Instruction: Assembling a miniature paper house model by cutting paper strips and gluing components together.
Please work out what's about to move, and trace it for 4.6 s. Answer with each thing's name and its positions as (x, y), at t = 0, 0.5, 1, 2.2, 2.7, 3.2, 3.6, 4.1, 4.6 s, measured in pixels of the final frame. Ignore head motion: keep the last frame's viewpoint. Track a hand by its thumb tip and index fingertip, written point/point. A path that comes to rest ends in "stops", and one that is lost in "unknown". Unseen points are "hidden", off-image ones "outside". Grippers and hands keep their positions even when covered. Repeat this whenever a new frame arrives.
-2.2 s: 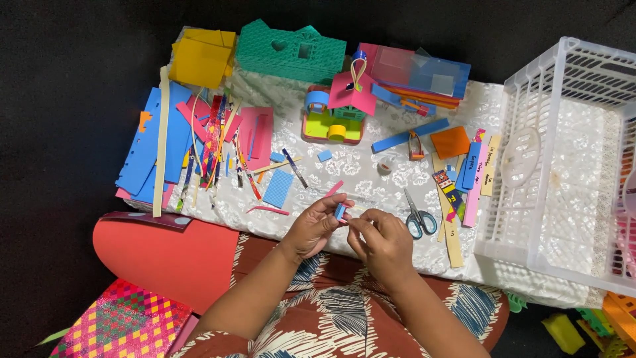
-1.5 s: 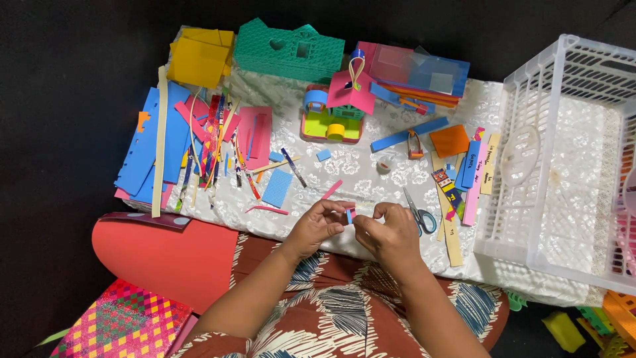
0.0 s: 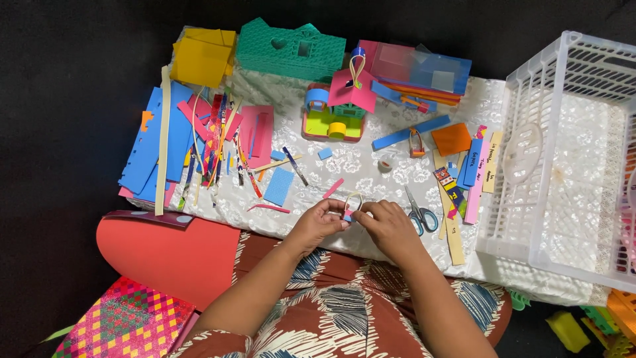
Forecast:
small pink and blue paper basket with cream strip handle: (349, 214) (348, 213) (346, 209) (334, 204) (337, 197) (339, 192) stops
small translucent white glue bottle: (386, 165) (386, 165) (386, 165) (428, 202) (423, 229) (398, 220) stops
left hand: (347, 225)/(345, 205) (345, 219)/(344, 202) (345, 220)/(345, 199) (338, 215)/(334, 194) (335, 209)/(336, 190) (337, 205)/(340, 185) stops
right hand: (361, 216)/(355, 216) (359, 219)/(355, 215) (366, 217)/(360, 211) (418, 208)/(423, 185) (418, 242)/(429, 221) (399, 234)/(398, 211) (402, 236)/(395, 212) (403, 237)/(394, 211) (396, 233)/(397, 210)

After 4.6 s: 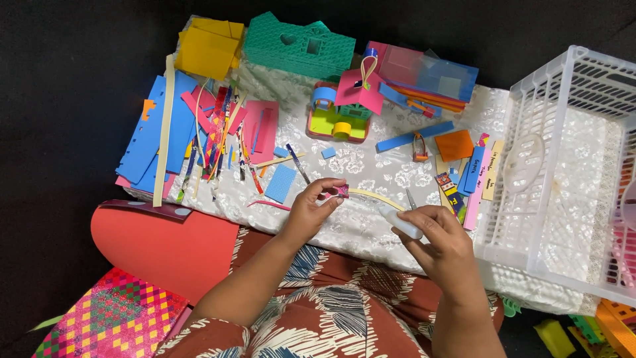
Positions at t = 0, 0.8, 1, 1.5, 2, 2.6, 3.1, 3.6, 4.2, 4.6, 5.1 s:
small pink and blue paper basket with cream strip handle: (342, 191) (334, 185) (333, 186) (344, 187) (362, 195) (364, 167) (361, 141) (354, 131) (351, 133) (352, 138) (354, 139)
small translucent white glue bottle: (401, 222) (434, 181) (404, 169) (383, 167) stops
left hand: (340, 204)/(344, 183) (338, 195)/(332, 171) (336, 194)/(329, 171) (340, 194)/(342, 171) (357, 203)/(365, 180) (356, 172)/(367, 150) (352, 149)/(358, 135) (346, 142)/(351, 125) (345, 145)/(348, 127) (345, 148)/(349, 136) (347, 150)/(350, 135)
right hand: (400, 236)/(402, 213) (428, 184)/(450, 176) (399, 175)/(416, 153) (428, 200)/(421, 193) (390, 216)/(401, 195) (382, 189)/(383, 189) (371, 164)/(377, 158) (359, 152)/(361, 144) (354, 150)/(353, 139) (354, 154)/(350, 143) (356, 153)/(349, 145)

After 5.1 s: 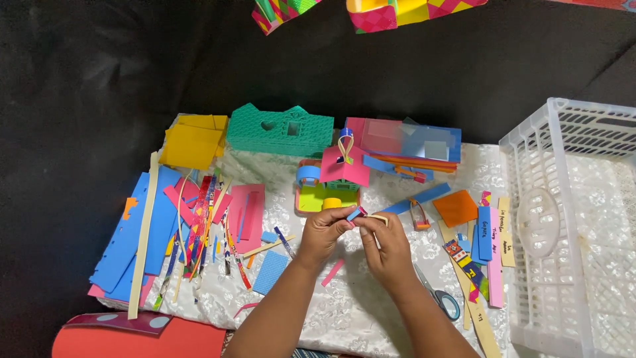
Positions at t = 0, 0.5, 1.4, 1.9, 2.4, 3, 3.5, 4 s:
small pink and blue paper basket with cream strip handle: (357, 215) (358, 224) (354, 223) (355, 231) (361, 256) stops
left hand: (350, 227)/(351, 210) (353, 231)/(355, 207) (349, 235)/(356, 211) (352, 246)/(351, 223) (362, 243)/(362, 230) (364, 243)/(362, 237) stops
right hand: (362, 231)/(354, 223) (360, 239)/(358, 231) (386, 246)/(392, 220) (378, 241)/(391, 222) (370, 242)/(366, 233) (366, 241)/(363, 238) stops

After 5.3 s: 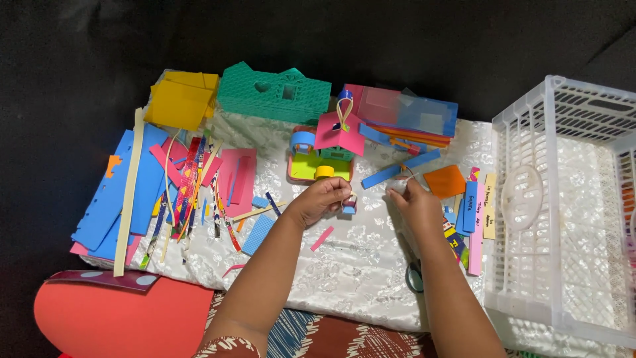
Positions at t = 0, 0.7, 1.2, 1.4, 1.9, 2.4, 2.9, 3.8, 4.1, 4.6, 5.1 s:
small pink and blue paper basket with cream strip handle: (349, 206) (350, 207) (356, 218) (357, 217) (356, 221) (354, 224) (350, 219) (360, 218) (355, 211) stops
left hand: (350, 192)/(348, 193) (352, 197)/(353, 197) (355, 197)/(355, 192) (357, 204)/(357, 194) (356, 206)/(356, 200) (358, 208)/(357, 204) (356, 202)/(357, 200) (350, 218)/(353, 197) (349, 219)/(354, 192) (357, 219)/(352, 202) (357, 216)/(354, 211)
right hand: (386, 195)/(399, 192) (365, 207)/(361, 196) (364, 204)/(364, 197) (365, 204)/(364, 195) (361, 206)/(360, 203) (361, 207)/(363, 208) (362, 208)/(364, 203) (367, 201)/(370, 195) (366, 201)/(367, 194) (364, 209)/(364, 190) (363, 206)/(366, 198)

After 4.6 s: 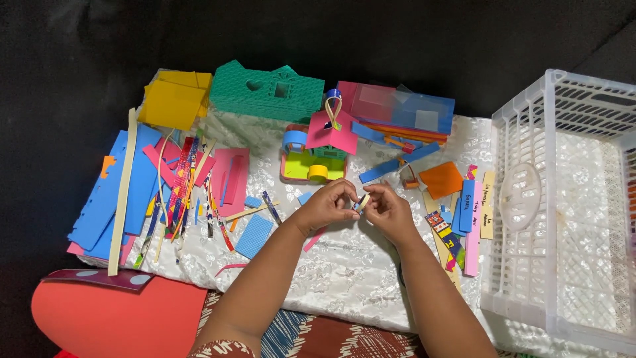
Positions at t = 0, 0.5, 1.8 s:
right hand: (366, 209)/(366, 189) (365, 206)/(369, 198) (374, 196)/(370, 194)

